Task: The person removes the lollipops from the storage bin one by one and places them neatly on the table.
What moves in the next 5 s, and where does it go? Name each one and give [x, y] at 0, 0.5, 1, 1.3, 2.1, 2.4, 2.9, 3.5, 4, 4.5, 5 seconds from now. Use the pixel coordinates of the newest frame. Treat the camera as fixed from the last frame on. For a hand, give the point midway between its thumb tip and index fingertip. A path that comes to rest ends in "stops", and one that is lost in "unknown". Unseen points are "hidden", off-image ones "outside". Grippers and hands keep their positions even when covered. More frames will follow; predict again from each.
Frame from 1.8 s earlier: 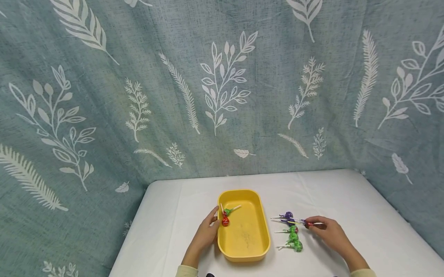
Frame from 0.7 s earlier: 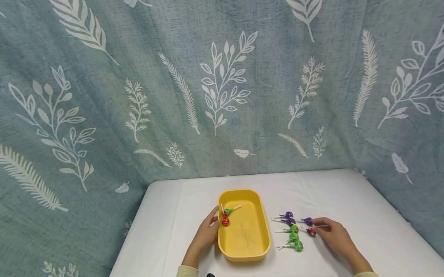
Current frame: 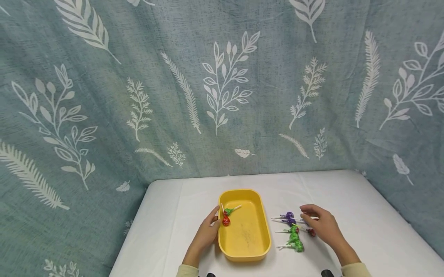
right hand: [303, 209] [283, 204] [269, 198] [262, 197] [244, 198] [240, 198] [236, 201] [233, 209] stops

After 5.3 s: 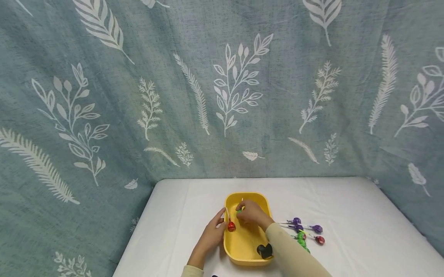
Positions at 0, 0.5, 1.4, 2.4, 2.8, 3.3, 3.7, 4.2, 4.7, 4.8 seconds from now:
green lollipop: [239, 212] [241, 206] [247, 203] [270, 207] [279, 212] [294, 217] [301, 223] [311, 233] [317, 242] [318, 243]
right hand: [243, 212] [244, 206] [250, 201] [275, 204] [283, 207] [296, 213] [305, 218] [314, 228] [320, 237] [321, 238]

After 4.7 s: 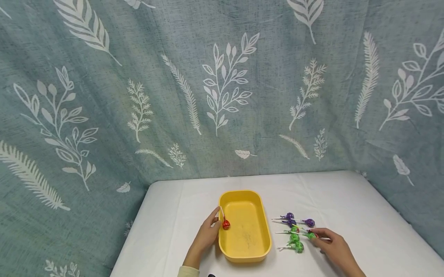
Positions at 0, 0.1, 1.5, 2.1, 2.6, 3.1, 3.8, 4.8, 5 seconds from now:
right hand: [312, 230] [313, 231] [307, 219] [279, 209] [261, 204] [245, 204] [233, 213] stops

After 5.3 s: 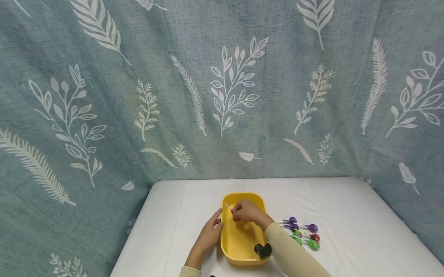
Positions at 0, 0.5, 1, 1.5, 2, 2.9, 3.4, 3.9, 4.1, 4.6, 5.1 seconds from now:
bright red lollipop: [232, 212] [238, 210] [249, 215] [257, 216] [267, 218] [293, 229] [312, 241] [320, 249] stops
right hand: [238, 213] [243, 210] [253, 212] [260, 213] [269, 214] [293, 225] [312, 235] [319, 244] [321, 246] [323, 247] [325, 242]

